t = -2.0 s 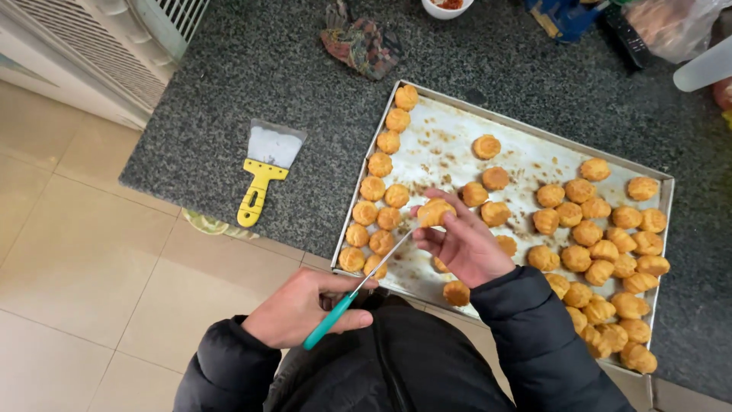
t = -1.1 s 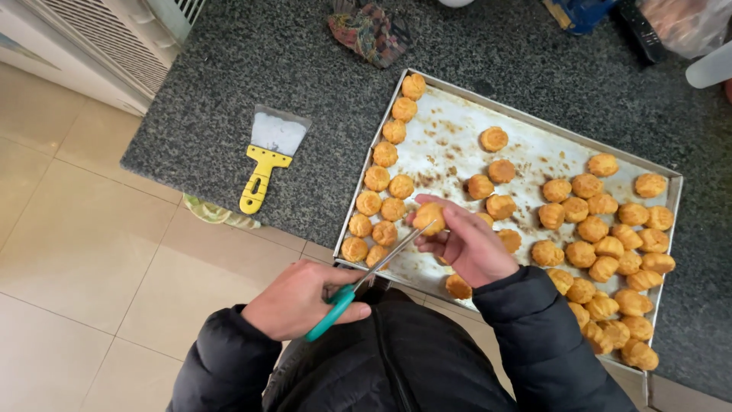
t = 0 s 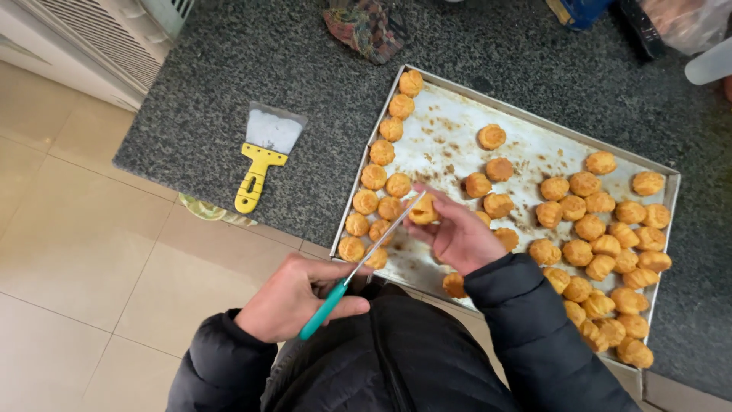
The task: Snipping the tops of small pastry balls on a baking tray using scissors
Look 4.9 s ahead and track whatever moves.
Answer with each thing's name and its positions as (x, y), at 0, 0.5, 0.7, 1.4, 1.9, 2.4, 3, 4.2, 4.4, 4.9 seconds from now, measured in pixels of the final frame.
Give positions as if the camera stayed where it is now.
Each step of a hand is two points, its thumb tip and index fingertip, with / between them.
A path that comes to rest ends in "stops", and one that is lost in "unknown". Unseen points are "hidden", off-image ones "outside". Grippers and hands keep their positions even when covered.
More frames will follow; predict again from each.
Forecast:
teal-handled scissors: (347, 282) (345, 284) (344, 284) (347, 280) (354, 276) (363, 289) (362, 286) (354, 274) (349, 278) (342, 278)
golden pastry ball: (422, 209) (411, 158) stops
golden pastry ball: (492, 136) (492, 136) (492, 136) (492, 136) (470, 152) (442, 196) (447, 199) (433, 189) (446, 142) (416, 135)
left hand: (366, 310)/(372, 273) (366, 307)/(371, 278) (365, 309)/(371, 281) (369, 302)/(371, 274) (375, 300)/(376, 273) (383, 313)/(389, 279) (378, 311)/(383, 279) (376, 301)/(379, 269) (372, 301)/(375, 272) (363, 301)/(365, 274)
right hand: (435, 204)/(414, 187) (406, 164)/(418, 151) (411, 160)/(422, 147) (483, 147)/(500, 129) (481, 160)/(467, 138) (459, 183)/(422, 179) (459, 186)/(426, 181) (440, 195)/(425, 168) (440, 150)/(448, 131) (435, 130)/(443, 122)

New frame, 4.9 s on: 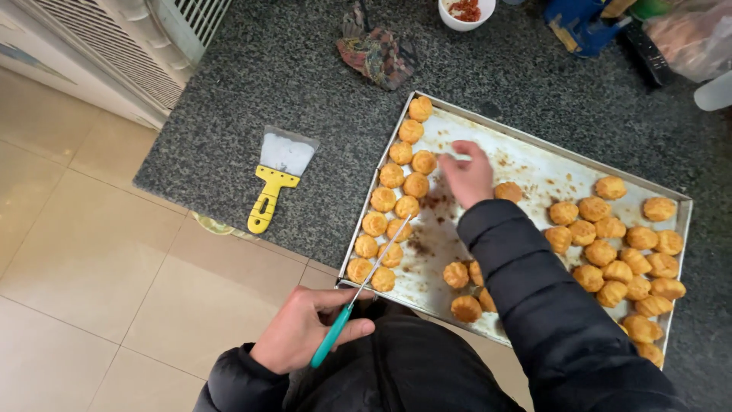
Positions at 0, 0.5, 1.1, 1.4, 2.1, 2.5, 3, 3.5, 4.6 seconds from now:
teal-handled scissors: (351, 304) (365, 299) (365, 299) (362, 307) (366, 308) (371, 307) (361, 315) (354, 305) (361, 295)
golden pastry ball: (508, 192) (509, 193) (456, 197) (439, 217) (446, 226) (431, 238) (430, 240) (456, 176) (436, 141)
left hand: (372, 328)/(374, 300) (384, 325)/(387, 293) (382, 325)/(387, 294) (380, 332)/(385, 298) (380, 334)/(388, 302) (384, 333)/(388, 297) (382, 342)/(388, 306) (375, 330)/(379, 297) (380, 317)/(382, 290)
right hand: (443, 155)/(452, 148) (501, 187)/(517, 179) (473, 196)/(446, 175) (461, 204)/(425, 198) (462, 208)/(429, 207) (443, 218)/(411, 224) (442, 221)/(410, 223) (451, 183)/(455, 161) (486, 192)/(497, 189)

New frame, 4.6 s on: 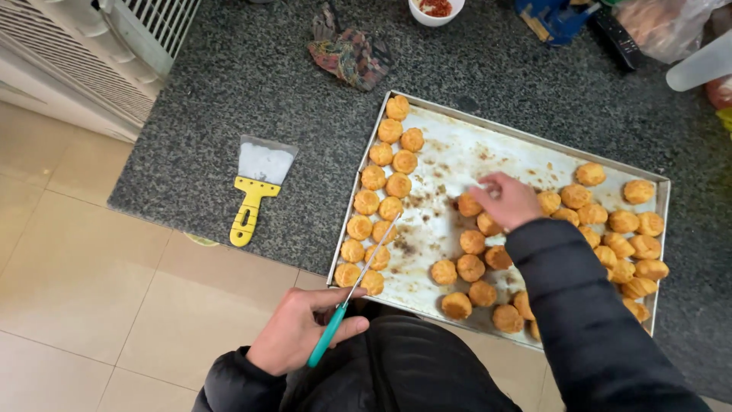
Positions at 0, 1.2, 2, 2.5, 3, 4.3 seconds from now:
teal-handled scissors: (345, 303) (353, 317) (357, 310) (354, 312) (345, 309) (348, 309)
golden pastry ball: (469, 204) (423, 226) (408, 241) (407, 239) (422, 216) (418, 121)
left hand: (365, 324)/(367, 296) (371, 343)/(377, 306) (371, 333)/(367, 298) (368, 337)/(372, 305) (367, 332)/(370, 301) (368, 331)/(369, 301)
right hand: (467, 188)/(479, 184) (444, 207)/(406, 207) (422, 226)/(392, 220) (421, 222)/(389, 225) (431, 210)/(412, 197) (436, 256)/(439, 242)

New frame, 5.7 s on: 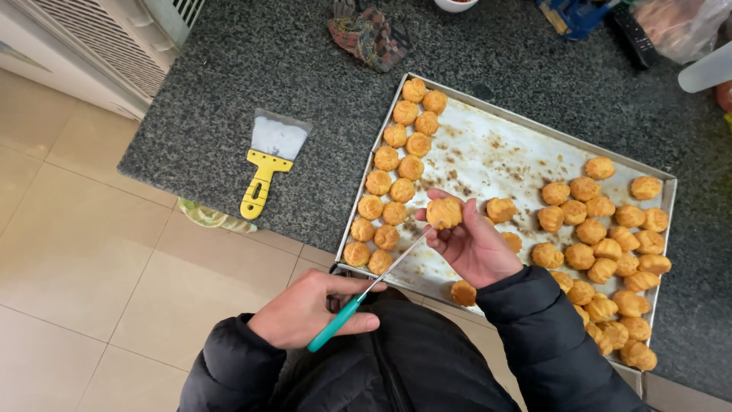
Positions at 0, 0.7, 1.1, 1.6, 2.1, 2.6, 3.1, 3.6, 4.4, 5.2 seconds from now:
golden pastry ball: (444, 213) (431, 226) (431, 228) (420, 251) (409, 269) stops
golden pastry ball: hidden hidden hidden (483, 251) (483, 251) (474, 252) (474, 227) (453, 222) (447, 222) (433, 241)
right hand: (471, 201)/(431, 196) (445, 211)/(413, 212) (442, 216)/(414, 208) (411, 262)/(417, 240) (423, 266)/(435, 248) (463, 258)/(481, 250) (487, 212)/(459, 215) (486, 197)/(438, 202) (469, 211)/(440, 200) (449, 227)/(417, 223)

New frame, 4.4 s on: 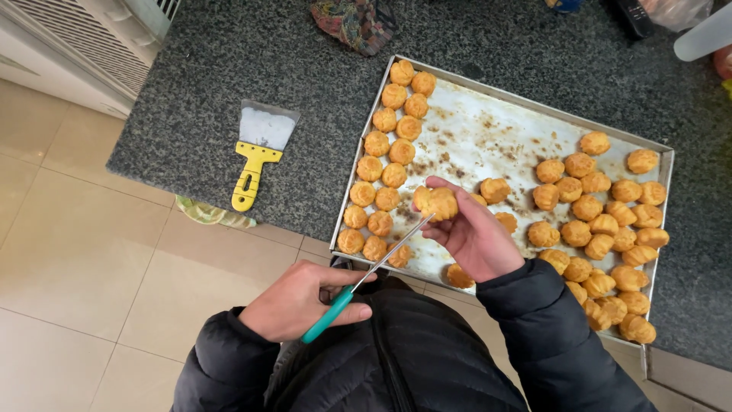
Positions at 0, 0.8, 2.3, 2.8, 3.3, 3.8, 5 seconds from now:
teal-handled scissors: (353, 288) (359, 288) (349, 282) (353, 279) (347, 270) (348, 273) (351, 279)
golden pastry ball: (435, 204) (421, 223) (408, 225) stops
golden pastry ball: (477, 200) (477, 200) (477, 200) (471, 192) (449, 175) (439, 184) (423, 206)
left hand: (369, 314)/(378, 281) (371, 317)/(376, 282) (368, 306)/(373, 277) (372, 303)/(374, 274) (367, 295)/(374, 264) (363, 300)/(375, 266) (367, 310)/(375, 275)
right hand: (458, 192)/(429, 183) (438, 209)/(407, 207) (461, 211)/(481, 190) (458, 205)/(474, 184) (457, 188)/(440, 164) (459, 173)/(421, 166) (435, 195)/(405, 191)

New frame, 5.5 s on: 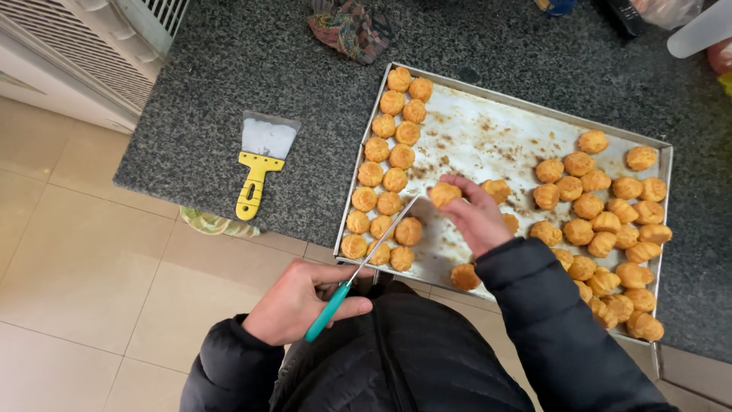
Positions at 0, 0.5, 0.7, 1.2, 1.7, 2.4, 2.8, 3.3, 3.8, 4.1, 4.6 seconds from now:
teal-handled scissors: (348, 284) (353, 282) (353, 282) (361, 279) (367, 286) (364, 284) (365, 281) (369, 282) (358, 277) (354, 278) (349, 282)
golden pastry ball: (445, 195) (416, 201) stops
golden pastry ball: (495, 190) (495, 190) (495, 190) (498, 185) (447, 190) (442, 201) (434, 208) (429, 216) (429, 214) (446, 183) (422, 180)
left hand: (369, 308)/(376, 277) (374, 307)/(377, 277) (375, 304)/(378, 276) (382, 300)/(383, 274) (385, 313)/(392, 278) (380, 309)/(389, 278) (380, 307)/(385, 275) (383, 312)/(388, 275) (379, 303)/(384, 271) (374, 302)/(378, 274) (370, 304)/(373, 278)
right hand: (443, 208)/(441, 180) (414, 208)/(423, 192) (439, 194)/(449, 180) (483, 189)/(503, 172) (469, 183)/(444, 173) (469, 190)/(434, 183) (450, 202)/(424, 189) (445, 201)/(412, 200) (440, 202)/(413, 195) (442, 189)/(447, 171) (442, 170)/(451, 159)

